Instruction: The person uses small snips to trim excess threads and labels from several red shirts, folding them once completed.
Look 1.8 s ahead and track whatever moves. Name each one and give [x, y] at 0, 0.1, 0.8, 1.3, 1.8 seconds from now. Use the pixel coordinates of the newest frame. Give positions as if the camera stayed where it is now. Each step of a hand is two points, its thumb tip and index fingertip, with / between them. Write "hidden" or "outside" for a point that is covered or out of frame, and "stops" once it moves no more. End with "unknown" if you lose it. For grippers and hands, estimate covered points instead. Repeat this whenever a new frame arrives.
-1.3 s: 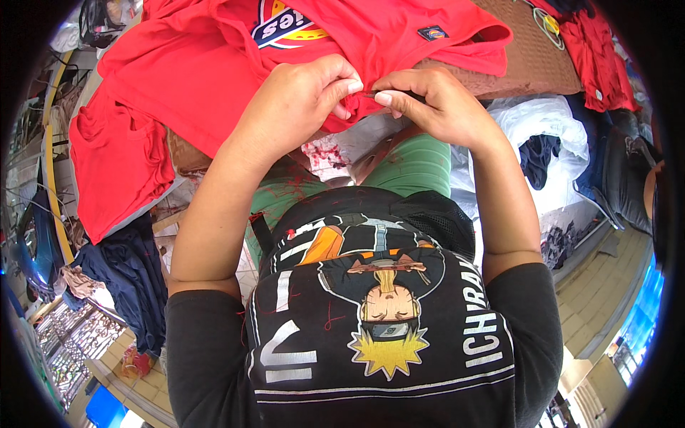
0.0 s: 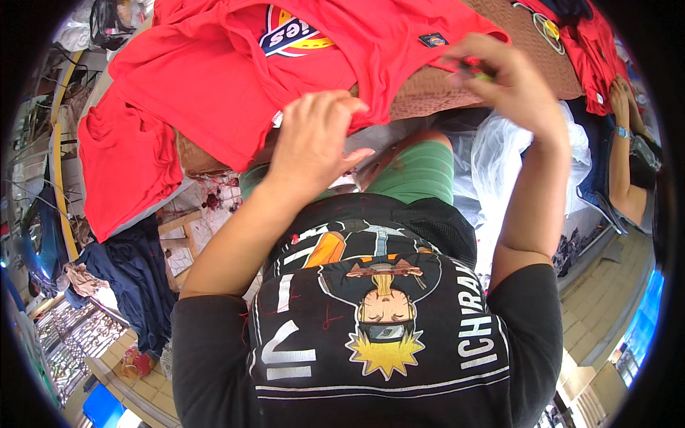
red T-shirt with logo: [300, 64] [297, 64] [295, 31] [295, 31] [292, 38]
small thread snips: [473, 70] [428, 86] [436, 28] [438, 56] [454, 82]
left hand: [362, 145]/[359, 103] [347, 124]/[352, 94] [307, 55]/[320, 82] [324, 61]/[335, 56] [340, 65]/[344, 56]
right hand: [459, 81]/[448, 56] [416, 97]/[401, 70] [402, 24]/[411, 43] [392, 42]/[398, 25] [403, 75]/[396, 79]

